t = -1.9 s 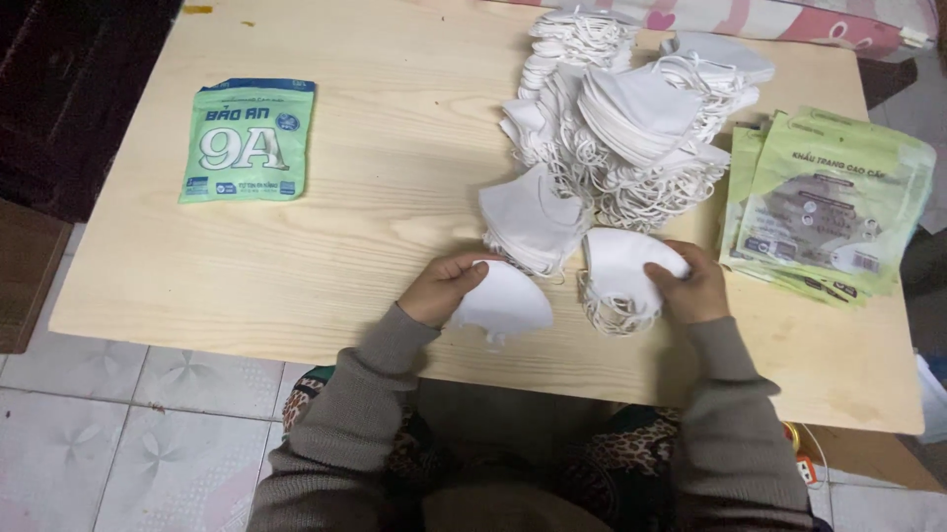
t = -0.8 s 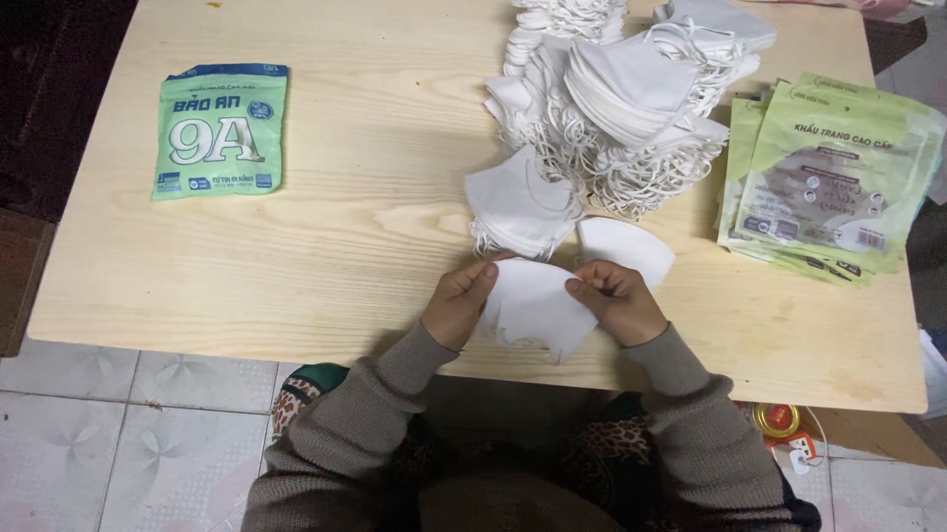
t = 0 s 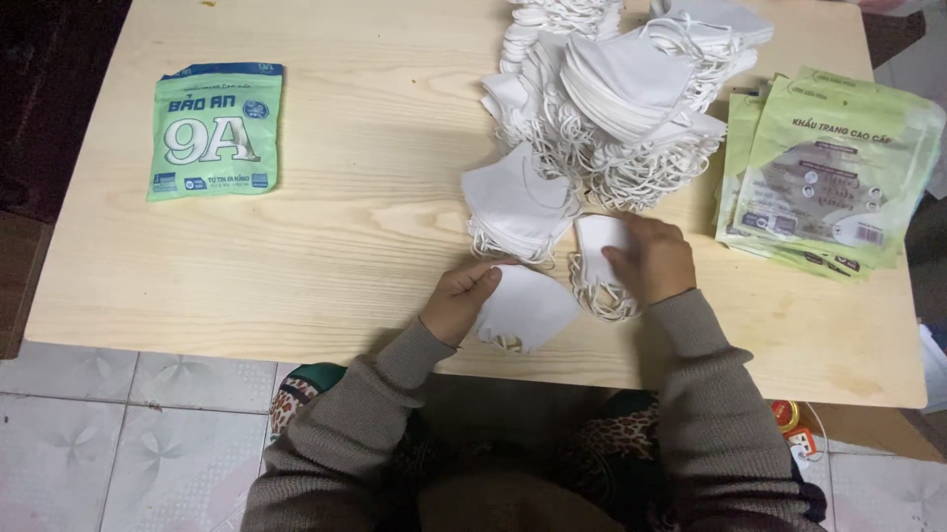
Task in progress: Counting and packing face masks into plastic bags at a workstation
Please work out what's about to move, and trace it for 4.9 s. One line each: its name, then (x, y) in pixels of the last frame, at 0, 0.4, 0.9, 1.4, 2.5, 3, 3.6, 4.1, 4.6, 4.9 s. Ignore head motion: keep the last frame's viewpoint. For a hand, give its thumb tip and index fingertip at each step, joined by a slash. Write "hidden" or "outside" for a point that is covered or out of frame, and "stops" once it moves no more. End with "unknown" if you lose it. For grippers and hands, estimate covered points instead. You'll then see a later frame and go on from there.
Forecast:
stack of white face masks: (525, 306) (526, 306) (521, 304) (517, 312) (533, 314) (531, 312) (528, 316) (534, 324) stops
white face mask: (610, 248) (610, 249) (614, 292) (542, 315) hidden hidden hidden hidden hidden hidden
white face mask: hidden hidden hidden (615, 251) (615, 251) (614, 256) (554, 317) (543, 322) hidden hidden
right hand: (604, 252)/(619, 213) (606, 251)/(621, 213) (627, 276)/(630, 257) (546, 292)/(551, 283) (611, 258)/(620, 216) (623, 242)/(633, 233) (553, 291)/(556, 285) (541, 292)/(543, 285) (599, 254)/(608, 218) (608, 247)/(617, 227)

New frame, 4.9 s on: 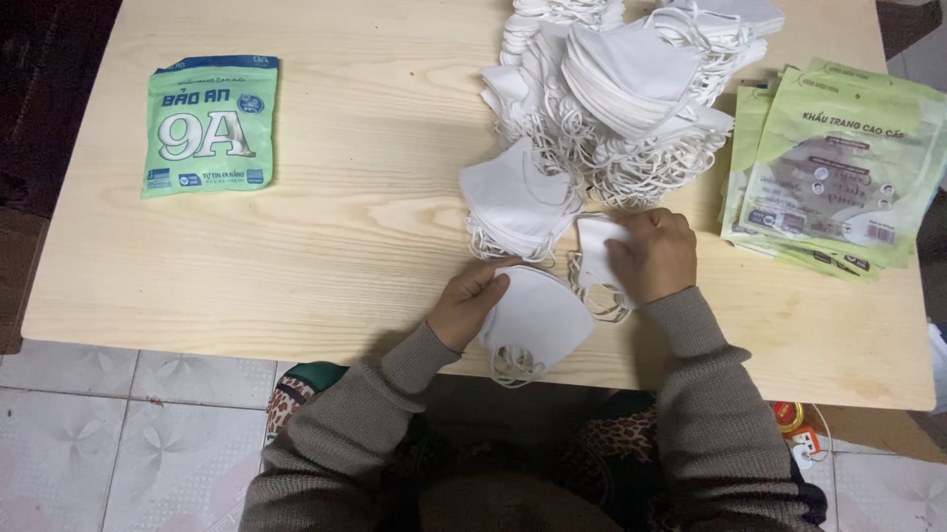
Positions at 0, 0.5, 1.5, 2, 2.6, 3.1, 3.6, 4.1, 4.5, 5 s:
white face mask: (607, 251) (612, 281) hidden hidden hidden hidden hidden hidden hidden hidden
white face mask: hidden hidden (630, 244) (630, 244) (630, 244) (630, 244) (619, 259) (563, 314) (555, 316) hidden
left hand: (500, 271)/(516, 256) (497, 266)/(513, 254) (497, 281)/(509, 279) (497, 276)/(508, 282) (511, 268)/(480, 290) (498, 278)/(510, 277) (493, 281)/(503, 272) (507, 264)/(520, 257) (502, 278)/(511, 273) (498, 279)/(506, 269)
right hand: (610, 243)/(620, 222) (630, 245)/(634, 234) unknown

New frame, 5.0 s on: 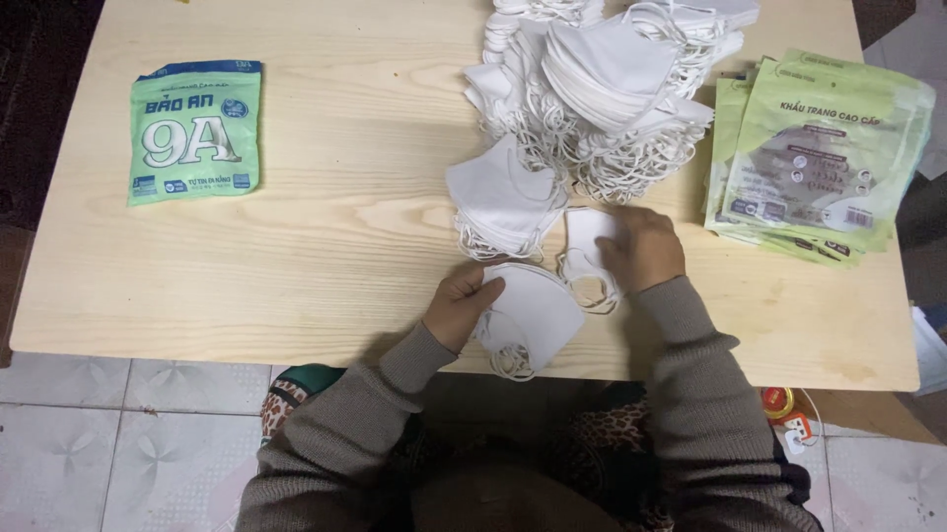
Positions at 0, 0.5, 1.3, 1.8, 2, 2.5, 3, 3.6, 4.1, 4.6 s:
white face mask: (595, 242) (598, 254) (539, 310) hidden hidden hidden hidden hidden hidden hidden
white face mask: hidden hidden (600, 241) (600, 241) (600, 241) (596, 246) (604, 264) (553, 311) (534, 311) hidden
right hand: (596, 240)/(606, 213) (615, 230)/(622, 223) (534, 280)/(538, 274) (596, 241)/(607, 213) (600, 245)/(612, 210) (614, 240)/(615, 216) (622, 235)/(629, 226) (556, 277)/(558, 269) (538, 278)/(541, 271) (594, 251)/(608, 216)

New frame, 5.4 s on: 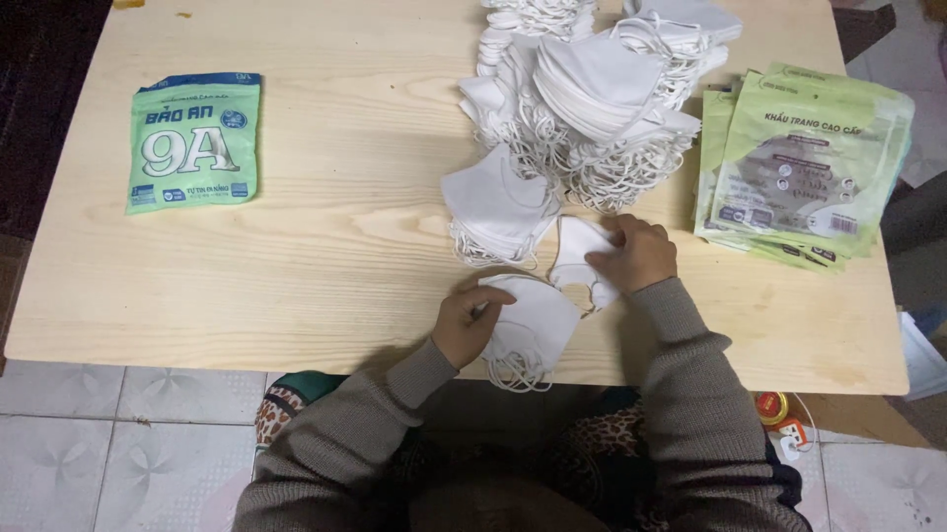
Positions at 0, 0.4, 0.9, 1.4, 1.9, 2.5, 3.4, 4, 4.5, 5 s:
stack of white face masks: (528, 325) (526, 324) (526, 328) (519, 318) (519, 315) (507, 315) (523, 322) stops
small bunch of white face masks: (499, 201) (499, 201) (499, 201) (499, 201) (499, 201) (499, 201) (499, 201) (494, 199) (608, 215) (619, 254)
white face mask: (587, 253) (597, 276) (536, 318) hidden hidden hidden hidden hidden hidden hidden
white face mask: hidden hidden (602, 251) (587, 259) (606, 271) (584, 338) hidden hidden hidden hidden
left hand: (494, 303)/(512, 302) (499, 292)/(510, 287) (500, 287)/(501, 288) (491, 287)/(494, 282) (485, 288)/(494, 277) (482, 274)/(490, 262) (490, 282)/(501, 278) (488, 289)/(500, 289) stops
right hand: (589, 259)/(606, 228) (599, 272)/(609, 250) (536, 311)/(534, 285) (592, 252)/(607, 224) (617, 254)/(619, 243) (571, 302)/(566, 293) (509, 262)/(516, 239) (504, 238)/(496, 207) (670, 217)/(664, 199) (651, 228)/(655, 218)

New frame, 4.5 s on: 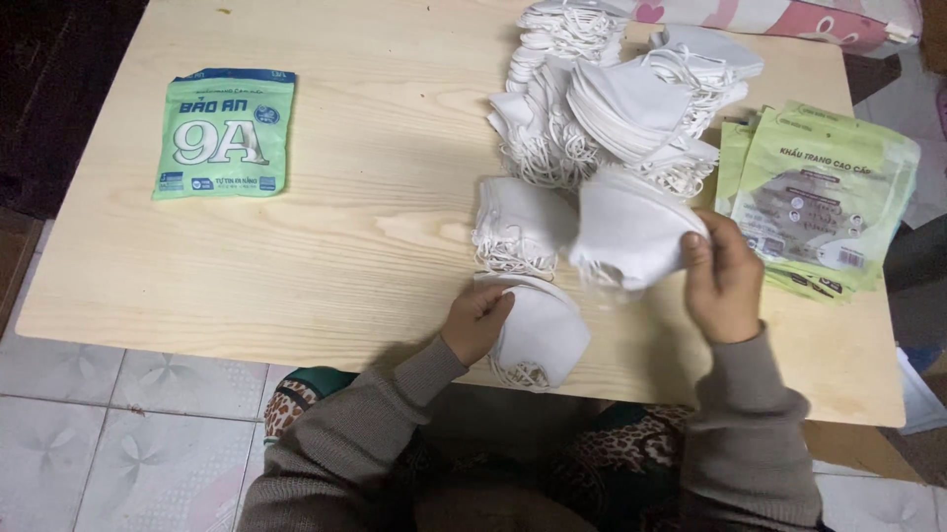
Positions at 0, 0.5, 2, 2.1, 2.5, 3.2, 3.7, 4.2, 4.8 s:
small bunch of white face masks: (633, 229) (636, 269) (654, 261) stops
white face mask: hidden hidden hidden hidden (623, 255) (623, 253) (583, 315) (549, 327) hidden
left hand: (510, 289)/(522, 289) (510, 290)/(521, 292) (511, 288)/(524, 285) (513, 290)/(524, 286) (512, 288)/(521, 284) (509, 289)/(518, 285) (511, 290)/(520, 285) (506, 298)/(513, 294) (499, 285)/(506, 272)
right hand: (693, 236)/(687, 218) (665, 247)/(669, 237) (584, 299)/(591, 292) (577, 302)/(582, 294) (622, 257)/(630, 250) (635, 256)/(649, 242) (588, 295)/(589, 289) (551, 307)/(554, 299) (624, 261)/(644, 228)

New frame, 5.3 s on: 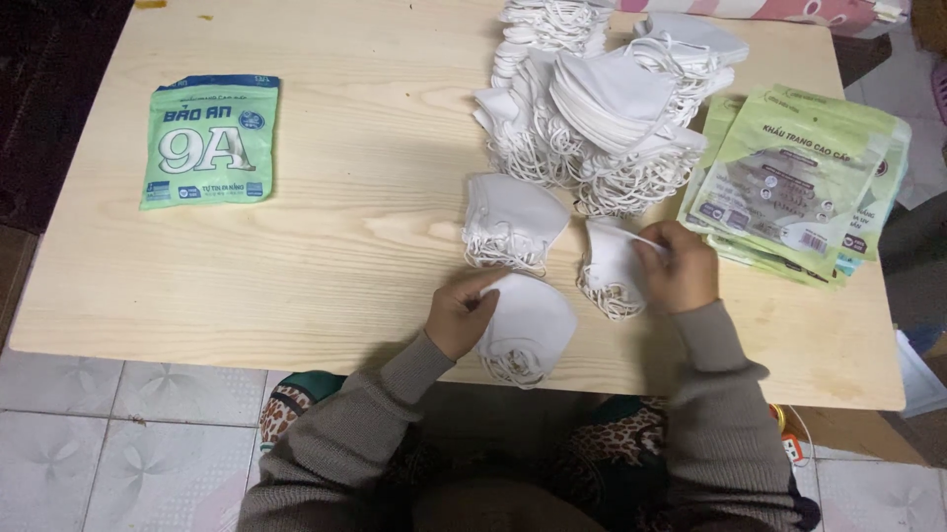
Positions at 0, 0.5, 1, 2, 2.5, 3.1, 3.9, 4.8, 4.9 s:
white face mask: (620, 257) (554, 316) hidden hidden hidden hidden hidden hidden hidden
white face mask: hidden (625, 246) (625, 246) (627, 279) (551, 323) hidden hidden hidden hidden
white face mask: hidden hidden hidden hidden (624, 254) (624, 254) (619, 259) (557, 318) (553, 318)
left hand: (495, 293)/(509, 273) (494, 272)/(510, 275) (492, 289)/(497, 292) (489, 291)/(497, 284) (500, 287)/(513, 285) (495, 287)/(507, 287) (493, 288)/(503, 286) (500, 286)/(512, 283) (501, 285)/(513, 282)
right hand: (634, 243)/(641, 239) (561, 290)/(564, 271) (597, 256)/(599, 243) (651, 255)/(657, 243) (548, 294)/(552, 282) (616, 263)/(634, 230) (607, 268)/(634, 245) (549, 294)/(556, 295) (545, 296)/(552, 297)

